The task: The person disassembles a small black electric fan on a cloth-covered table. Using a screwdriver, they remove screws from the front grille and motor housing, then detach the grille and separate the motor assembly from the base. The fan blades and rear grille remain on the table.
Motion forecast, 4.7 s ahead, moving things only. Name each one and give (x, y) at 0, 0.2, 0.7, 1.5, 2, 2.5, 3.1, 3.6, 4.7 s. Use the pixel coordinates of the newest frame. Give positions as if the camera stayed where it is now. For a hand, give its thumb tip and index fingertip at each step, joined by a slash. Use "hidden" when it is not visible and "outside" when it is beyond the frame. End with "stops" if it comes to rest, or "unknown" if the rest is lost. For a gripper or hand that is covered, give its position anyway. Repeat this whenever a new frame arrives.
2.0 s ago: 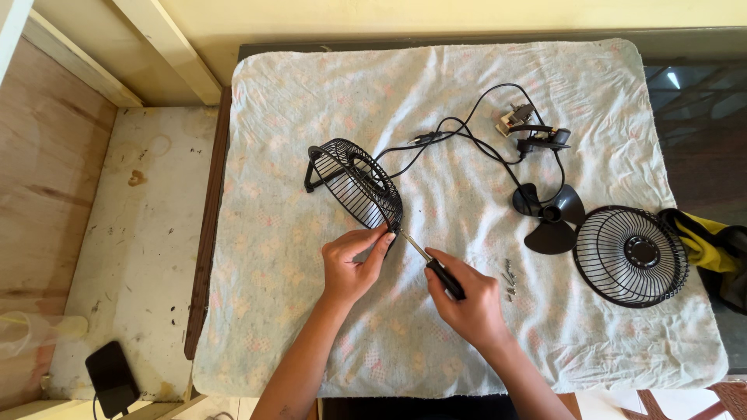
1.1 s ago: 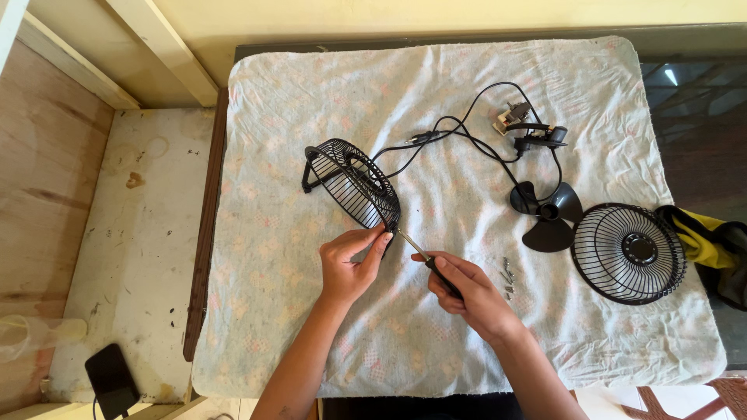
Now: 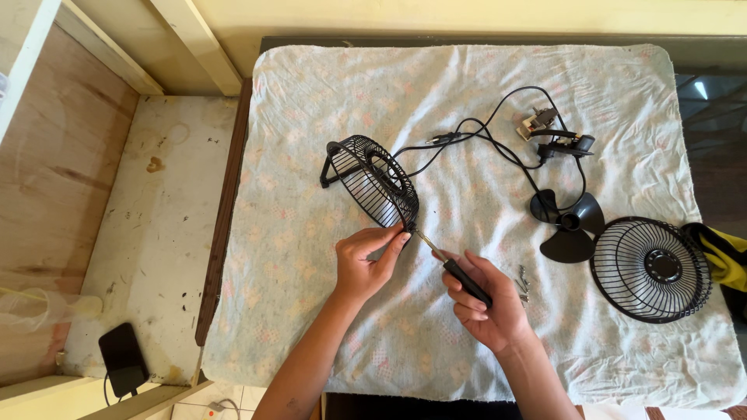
right hand: (474, 254)/(438, 255) (464, 259)/(427, 257) (440, 275)/(435, 246) (478, 253)/(445, 245) (462, 260)/(430, 259) (443, 272)/(444, 249) (442, 276)/(442, 252) (471, 253)/(427, 257) (443, 271)/(441, 246)

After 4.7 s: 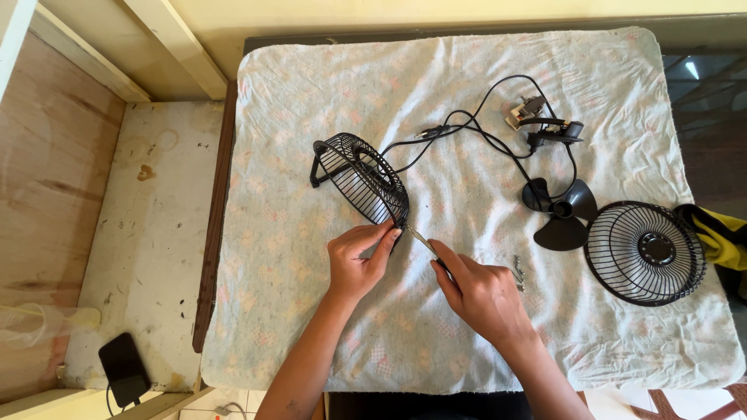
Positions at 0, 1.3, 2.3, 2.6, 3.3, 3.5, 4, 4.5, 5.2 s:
right hand: (437, 267)/(434, 242) (448, 255)/(421, 254) (434, 262)/(429, 234) (435, 263)/(433, 237) (470, 244)/(431, 247) (459, 253)/(426, 251) (438, 268)/(432, 240) (447, 272)/(442, 237) (448, 253)/(421, 257)

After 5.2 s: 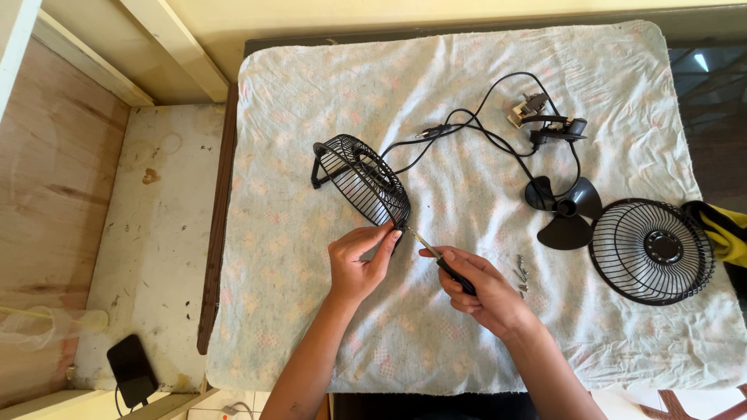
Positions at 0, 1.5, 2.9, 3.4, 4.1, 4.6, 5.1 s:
right hand: (451, 252)/(423, 257) (460, 251)/(424, 259) (460, 250)/(437, 250) (449, 262)/(437, 272) (444, 265)/(453, 253) (437, 266)/(456, 252) (450, 253)/(423, 276)

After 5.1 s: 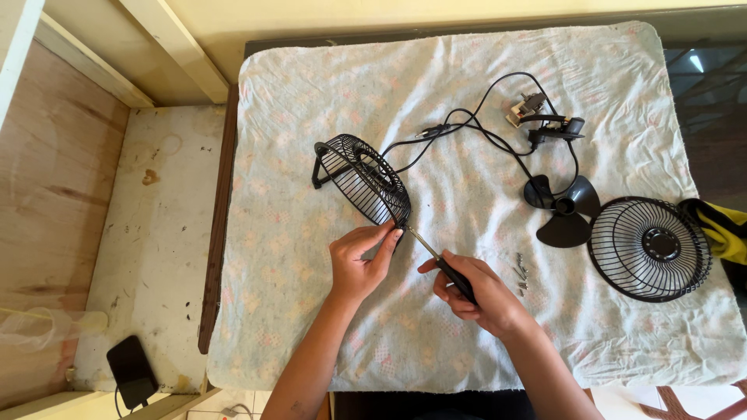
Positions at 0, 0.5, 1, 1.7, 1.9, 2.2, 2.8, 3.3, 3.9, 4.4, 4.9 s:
black-handled screwdriver: (441, 264) (444, 257) (449, 248) (434, 230) (437, 233) (465, 252) (561, 309) (548, 305) (537, 299) (504, 281) (432, 232)
small metal screw: hidden hidden hidden (408, 228) (410, 229) (438, 246) (535, 297) (525, 296) hidden hidden hidden
left hand: (396, 229)/(394, 220) (397, 230)/(394, 220) (398, 230)/(394, 219) (397, 230)/(394, 221) (397, 230)/(394, 221) (396, 230)/(393, 220) (410, 272)/(411, 260) (526, 302)/(528, 291) (493, 298)/(497, 288) (394, 258)/(390, 247) (394, 237)/(392, 224)
right hand: (449, 252)/(423, 274) (440, 265)/(443, 245) (444, 255)/(452, 245) (412, 234)/(413, 230) (415, 238)/(416, 233) (446, 258)/(447, 249) (542, 309)/(547, 296) (535, 308)/(540, 292) (524, 300)/(534, 287) (499, 278)/(492, 274) (405, 231)/(399, 230)

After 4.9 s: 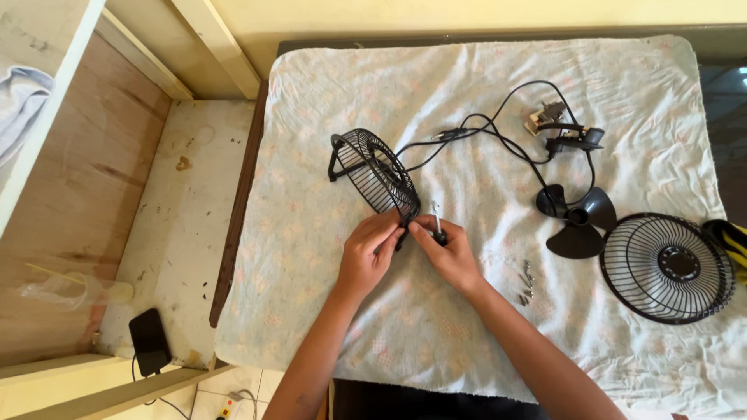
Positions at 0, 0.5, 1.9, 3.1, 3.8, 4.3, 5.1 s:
black-handled screwdriver: (439, 230) (436, 231) (448, 234) (544, 265) (583, 331) (577, 327) (564, 322)
small metal washer: hidden hidden hidden (497, 251) (538, 316) hidden hidden
left hand: (400, 231)/(399, 218) (395, 227)/(395, 218) (395, 228)/(395, 217) (396, 227)/(395, 216) (533, 321)/(538, 308) (520, 299)/(522, 293) (387, 230)/(383, 225)
right hand: (412, 226)/(407, 225) (411, 231)/(411, 234) (413, 233)/(416, 221) (505, 259)/(503, 253) (547, 326)/(541, 318) (552, 318)/(554, 311) (531, 310)/(523, 306)

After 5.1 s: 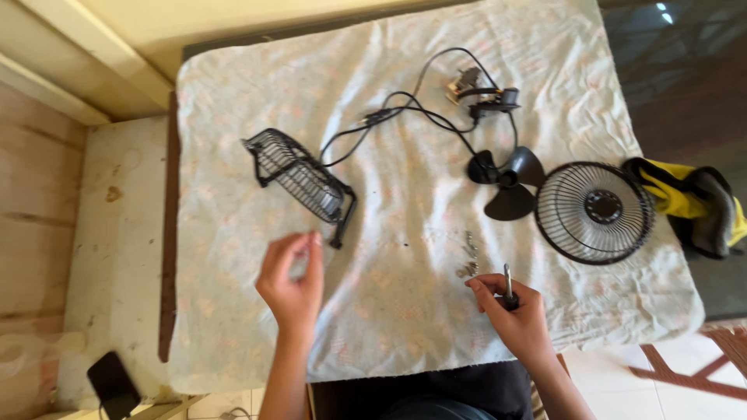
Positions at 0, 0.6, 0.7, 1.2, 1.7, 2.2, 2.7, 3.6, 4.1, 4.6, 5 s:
black-handled screwdriver: (509, 292) (365, 238) (367, 232) (405, 185) (400, 173) (419, 217) (408, 239) (414, 254) (411, 253) (431, 277) (415, 287)
black wire fan grille with stand: (298, 177) (296, 187) (296, 182) (316, 182) (328, 212) (329, 205) (352, 206) (327, 210) (318, 229) stops
left hand: (316, 239)/(310, 235) (263, 167)/(256, 154) (259, 166)/(255, 153) (279, 223)/(267, 195) (320, 271)/(290, 232) (346, 256)/(307, 233) (359, 262)/(339, 239) (337, 247)/(339, 228) (359, 264)/(335, 229) (360, 260)/(347, 243) (361, 260)/(346, 231)
right hand: (477, 287)/(471, 284) (338, 242)/(347, 217) (338, 231)/(348, 210) (384, 188)/(384, 172) (382, 183)/(376, 167) (388, 222)/(380, 210) (376, 246)/(368, 226) (387, 256)/(381, 236) (386, 258)/(380, 238) (425, 292)/(420, 260) (413, 302)/(406, 268)

